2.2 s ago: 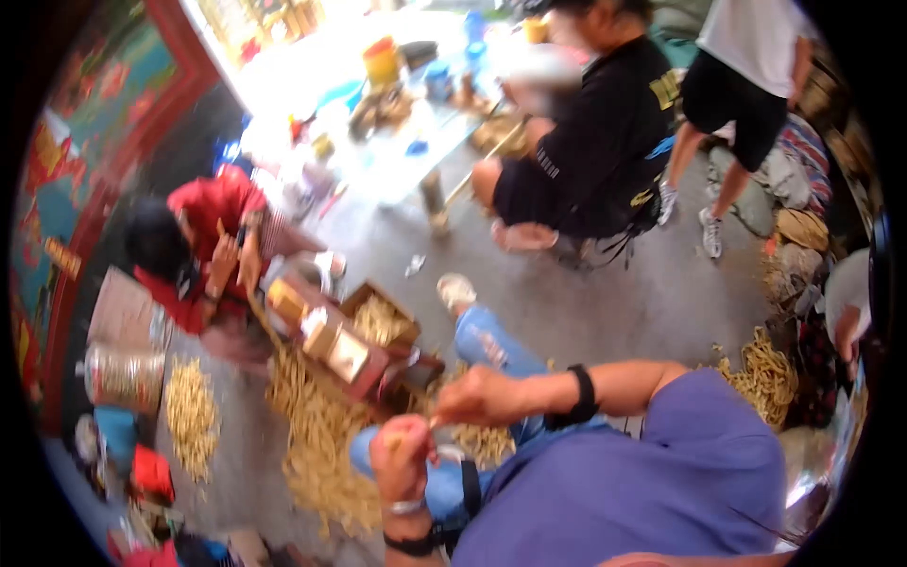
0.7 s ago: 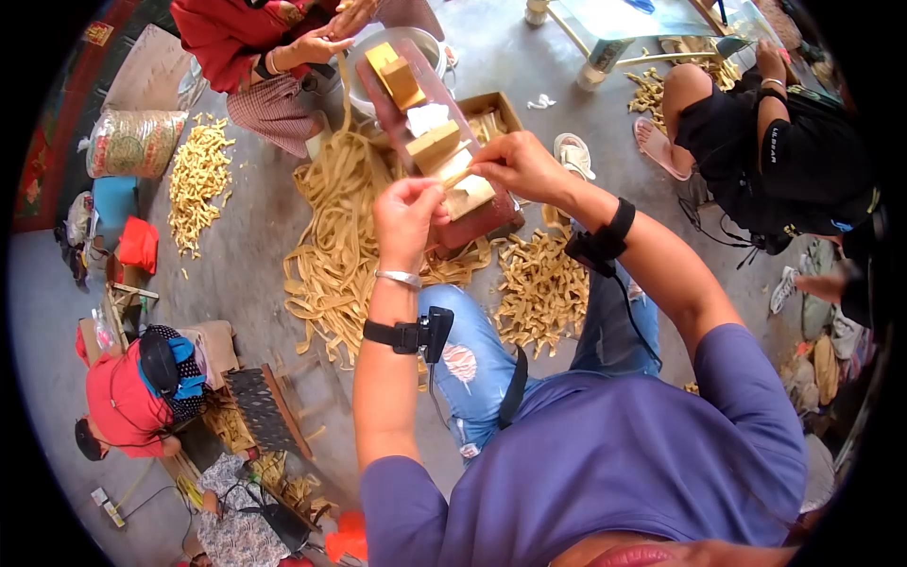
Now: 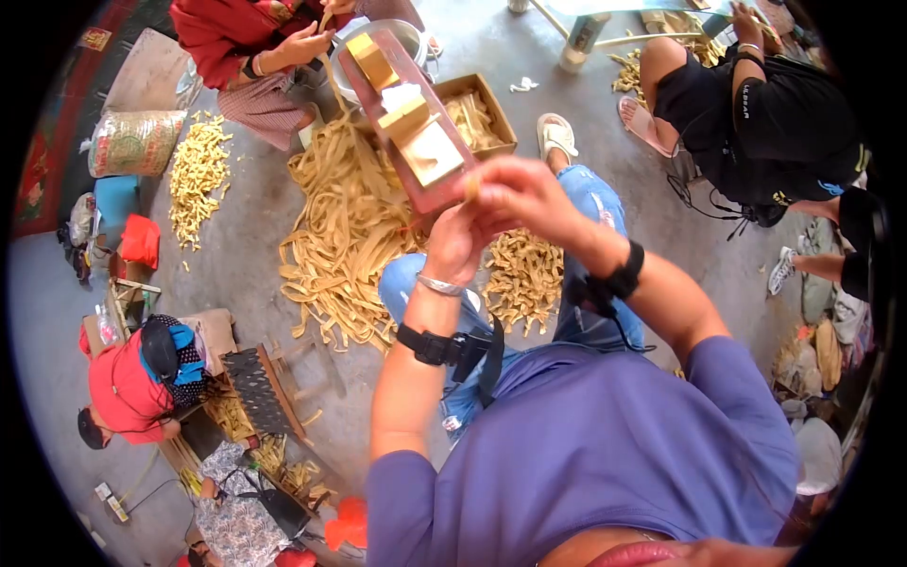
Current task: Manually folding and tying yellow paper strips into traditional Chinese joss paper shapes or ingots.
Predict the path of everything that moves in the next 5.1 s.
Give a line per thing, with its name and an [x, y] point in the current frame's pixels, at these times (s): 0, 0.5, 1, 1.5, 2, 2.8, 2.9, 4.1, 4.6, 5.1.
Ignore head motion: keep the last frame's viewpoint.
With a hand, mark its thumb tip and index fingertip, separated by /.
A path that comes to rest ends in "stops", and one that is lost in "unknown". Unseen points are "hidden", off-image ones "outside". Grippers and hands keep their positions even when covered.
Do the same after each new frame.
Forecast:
yellow strip: [469, 190] [576, 277] [578, 307] [592, 317] [560, 315] [561, 324] [555, 315] [528, 321] [515, 281] [435, 172]
left hand: [472, 191]/[501, 190] [564, 292]/[561, 288] [583, 323]/[584, 319] [597, 329]/[594, 332] [568, 324]/[553, 315] [582, 305]/[570, 313] [554, 319]/[544, 332] [497, 319]/[498, 345] [493, 281]/[504, 272] [397, 176]/[416, 174]
right hand: [479, 193]/[474, 192] [596, 264]/[585, 264] [586, 305]/[581, 296] [588, 320]/[585, 297] [579, 327]/[576, 264] [569, 344]/[557, 314] [575, 334]/[561, 305] [559, 312]/[559, 303] [530, 287]/[529, 272] [460, 166]/[461, 161]

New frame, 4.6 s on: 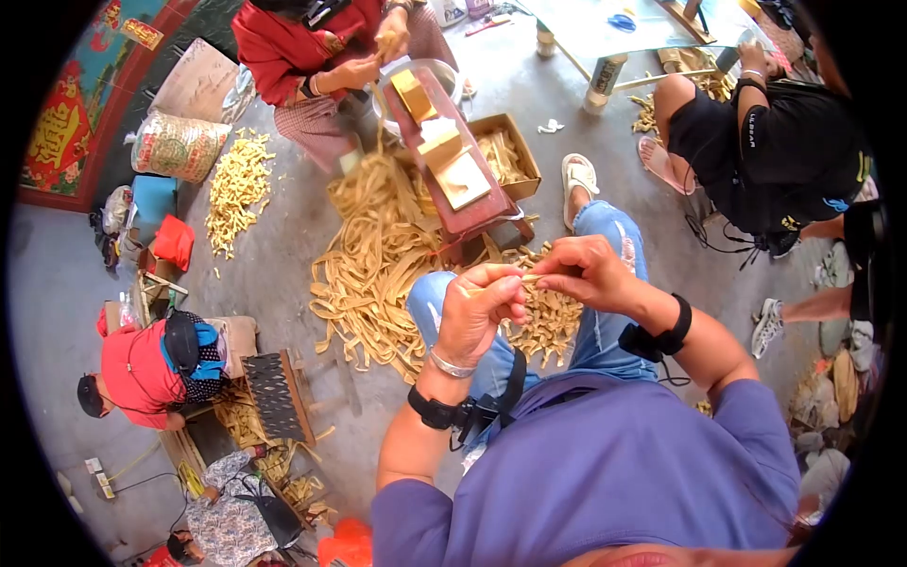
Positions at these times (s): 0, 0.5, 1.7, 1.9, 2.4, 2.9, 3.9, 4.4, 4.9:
yellow strip: [529, 279] [465, 190] [560, 236] [561, 246] [582, 273] [555, 282] [465, 186] [461, 168] [509, 220]
left hand: [509, 276]/[519, 271] [433, 191]/[449, 192] [565, 254]/[560, 250] [562, 263]/[557, 258] [562, 272]/[554, 271] [548, 281]/[544, 290] [444, 186]/[447, 188] [439, 170]/[443, 173] [498, 214]/[516, 212]
right hand: [542, 285]/[541, 273] [486, 186]/[488, 182] [569, 216]/[557, 213] [565, 237]/[565, 242] [584, 286]/[573, 277] [570, 286]/[557, 276] [490, 180]/[485, 176] [473, 161]/[475, 156] [522, 247]/[516, 249]

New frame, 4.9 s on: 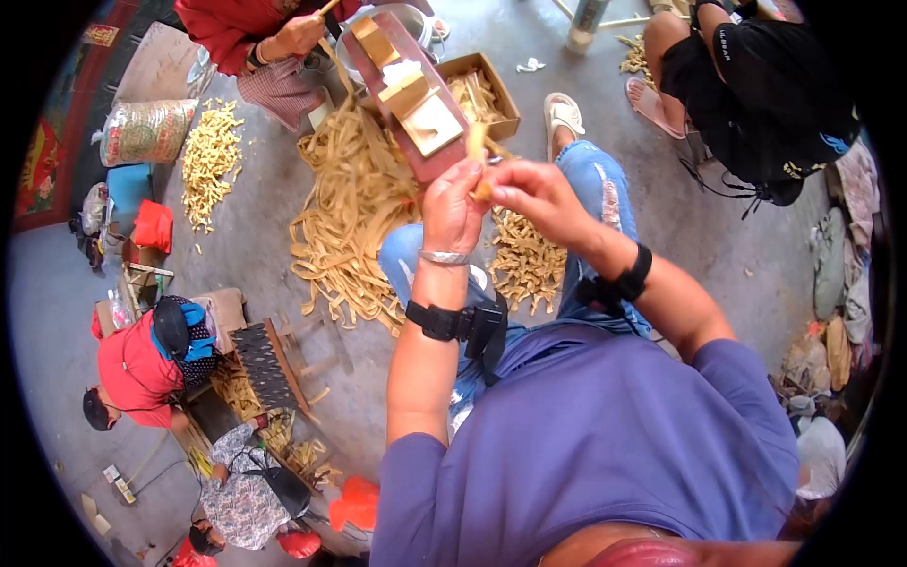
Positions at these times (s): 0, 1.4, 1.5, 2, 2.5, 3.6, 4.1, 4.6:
yellow strip: [479, 163] [522, 216] [516, 220] [542, 231] [522, 227] [482, 231] [481, 236] [448, 178]
left hand: [467, 157]/[488, 153] [517, 232]/[509, 213] [514, 236]/[508, 220] [529, 245]/[528, 224] [519, 238]/[508, 217] [454, 220]/[487, 212] [476, 241]/[472, 230] [436, 176]/[427, 184]
right hand: [494, 193]/[488, 195] [540, 225]/[529, 207] [537, 233]/[527, 212] [555, 232]/[537, 228] [539, 256]/[520, 234] [505, 240]/[508, 229] [498, 240]/[498, 227] [462, 177]/[466, 174]

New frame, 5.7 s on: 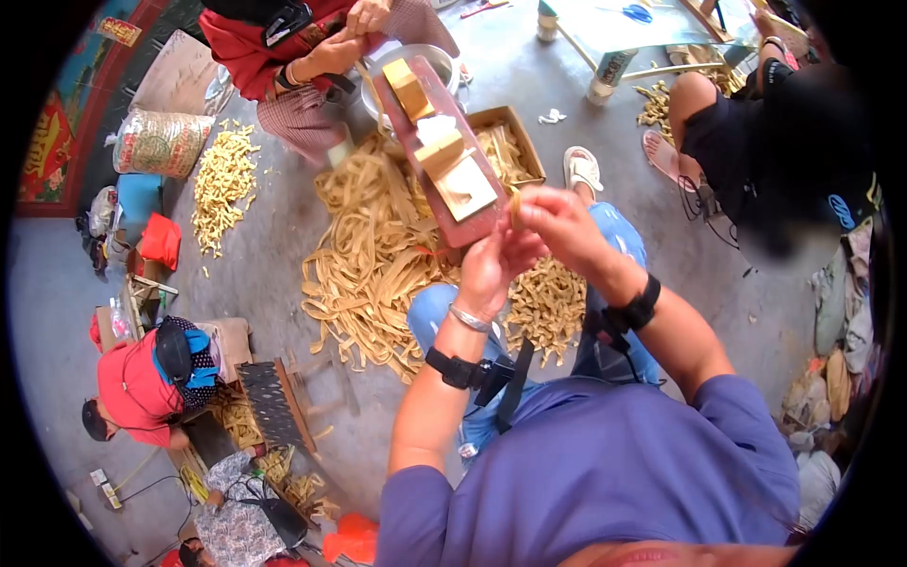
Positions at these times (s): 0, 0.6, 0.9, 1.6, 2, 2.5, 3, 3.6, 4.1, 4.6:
yellow strip: [514, 211] [590, 307] [584, 316] [595, 325] [606, 325] [600, 334] [604, 340] [587, 345] [581, 362] [558, 343]
left hand: [503, 224]/[530, 232] [573, 322]/[567, 304] [583, 331]/[582, 317] [591, 339]/[590, 341] [591, 330]/[590, 323] [598, 341]/[597, 341] [594, 336]/[593, 340] [586, 351]/[577, 346] [542, 371]/[536, 378] [550, 342]/[555, 340]
right hand: [520, 214]/[507, 214] [601, 293]/[596, 285] [599, 321]/[594, 312] [600, 309]/[592, 303] [625, 324]/[616, 311] [602, 341]/[599, 328] [616, 350]/[602, 346] [602, 365]/[586, 346] [612, 357]/[611, 350] [573, 344]/[573, 337]

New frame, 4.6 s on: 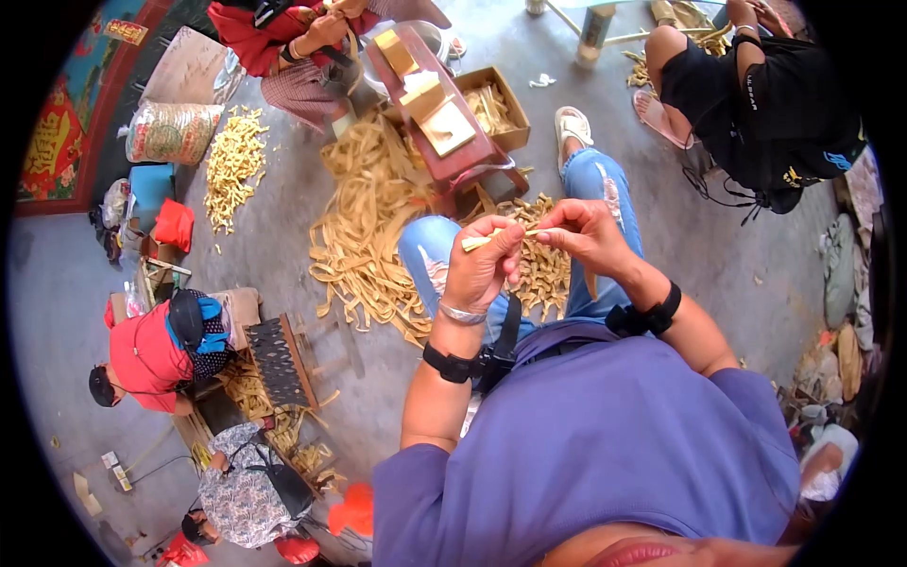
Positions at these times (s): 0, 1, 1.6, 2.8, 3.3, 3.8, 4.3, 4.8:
yellow strip: [522, 234] [437, 111] [520, 162] [579, 214] [591, 247] [584, 238] [574, 247] [549, 227]
left hand: [511, 227]/[518, 229] [412, 121]/[424, 122] [500, 170]/[514, 162] [577, 237]/[580, 234] [583, 250]/[578, 244] [569, 243]/[564, 236] [562, 239]/[554, 248] [515, 233]/[539, 225]
right hand: [538, 237]/[540, 234] [457, 109]/[462, 108] [537, 163]/[522, 166] [581, 209]/[579, 214] [590, 254]/[584, 249] [590, 245]/[580, 246] [576, 254]/[560, 218] [573, 234]/[557, 245]

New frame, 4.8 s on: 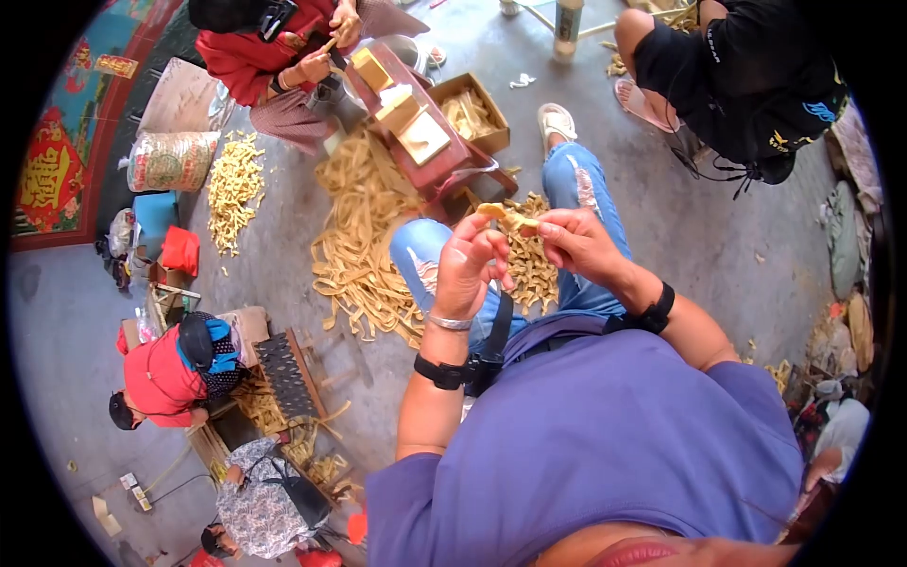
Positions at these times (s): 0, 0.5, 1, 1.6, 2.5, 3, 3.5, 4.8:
yellow strip: [513, 220] [480, 210] [408, 135] [391, 150] hidden hidden hidden hidden
yellow strip: hidden hidden hidden hidden hidden [416, 339] [446, 327] [474, 267]
left hand: [476, 228]/[504, 219] [450, 193]/[471, 204] [384, 136]/[398, 139] [373, 145]/[392, 145] [378, 268]/[381, 271] [423, 311]/[416, 318] [430, 330]/[429, 331] [429, 275]/[444, 300]
right hand: [539, 224]/[526, 237] [497, 214]/[508, 224] [424, 120]/[430, 124] [450, 96]/[452, 98] [510, 78]/[506, 75] [530, 76]/[527, 74] [522, 78]/[519, 74] [522, 272]/[509, 292]

